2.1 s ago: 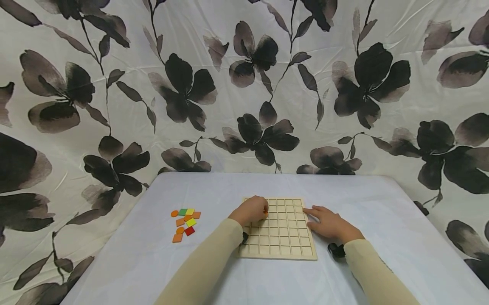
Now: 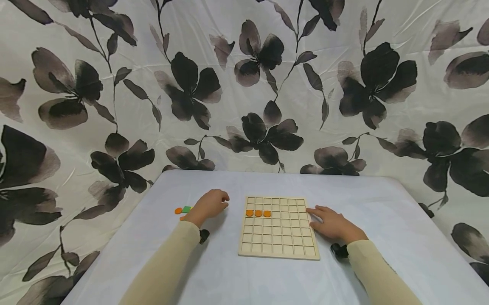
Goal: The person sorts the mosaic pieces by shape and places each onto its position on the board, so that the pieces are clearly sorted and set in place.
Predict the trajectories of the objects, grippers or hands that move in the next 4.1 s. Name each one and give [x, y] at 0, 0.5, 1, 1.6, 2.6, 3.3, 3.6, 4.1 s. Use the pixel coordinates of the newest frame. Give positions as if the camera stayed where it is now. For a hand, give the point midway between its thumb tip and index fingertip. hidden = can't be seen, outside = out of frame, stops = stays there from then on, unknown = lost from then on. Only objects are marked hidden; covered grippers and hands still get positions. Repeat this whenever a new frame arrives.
orange round mosaic piece: [179, 211] [179, 211] hidden hidden [179, 211] [179, 209] [186, 204] [201, 203]
left hand: [222, 203] [208, 202] [191, 204] [178, 208] [174, 212] [173, 211] [181, 206] [196, 204]

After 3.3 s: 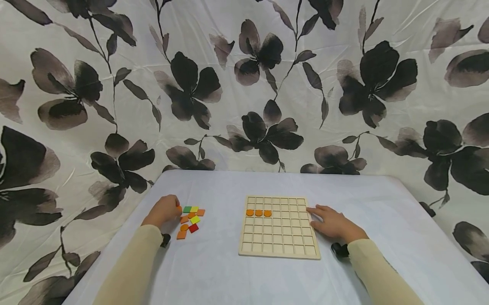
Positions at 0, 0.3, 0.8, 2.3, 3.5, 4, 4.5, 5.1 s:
orange round mosaic piece: [179, 209] [186, 204] [201, 203] [240, 203] [263, 208] [272, 212] [276, 214] [277, 215]
left hand: [174, 210] [181, 206] [196, 203] [233, 203] [256, 208] [266, 210] [269, 213] [270, 213]

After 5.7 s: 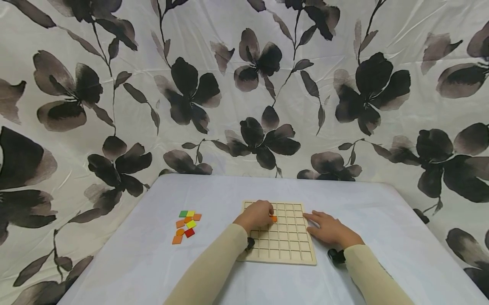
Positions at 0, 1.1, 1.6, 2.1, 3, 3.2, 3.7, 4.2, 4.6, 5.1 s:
left hand: [265, 217] [240, 214] [227, 215] [212, 216] [188, 220] [184, 221] [177, 227] [177, 231] stops

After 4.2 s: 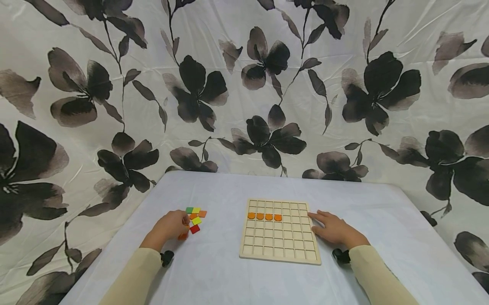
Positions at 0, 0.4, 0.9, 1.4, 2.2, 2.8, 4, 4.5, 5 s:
orange round mosaic piece: hidden hidden [189, 228] [189, 226] [196, 220] [214, 215] [251, 212] [261, 214] [271, 215]
left hand: [182, 227] [182, 228] [184, 229] [183, 229] [189, 221] [209, 216] [245, 213] [256, 214] [264, 215]

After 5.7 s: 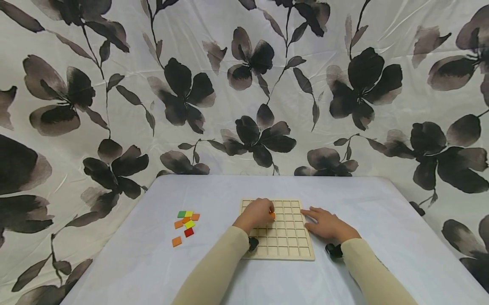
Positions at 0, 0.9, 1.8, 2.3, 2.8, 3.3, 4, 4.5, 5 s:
left hand: [266, 215] [273, 216] [273, 217] [271, 213] [261, 212] [247, 210] [226, 214] [211, 215] [193, 216]

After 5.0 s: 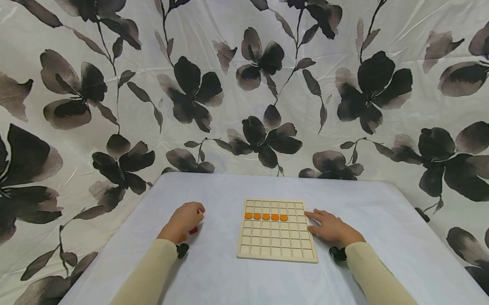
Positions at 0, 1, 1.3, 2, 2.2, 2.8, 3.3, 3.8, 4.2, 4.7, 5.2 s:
orange round mosaic piece: [190, 217] [190, 217] [190, 217] [190, 216] [189, 216] [192, 214] [204, 211] [220, 210] [232, 210] [248, 211] [261, 213]
left hand: [198, 214] [184, 221] [186, 222] [185, 222] [186, 221] [187, 217] [200, 212] [215, 210] [227, 211] [242, 212] [254, 213]

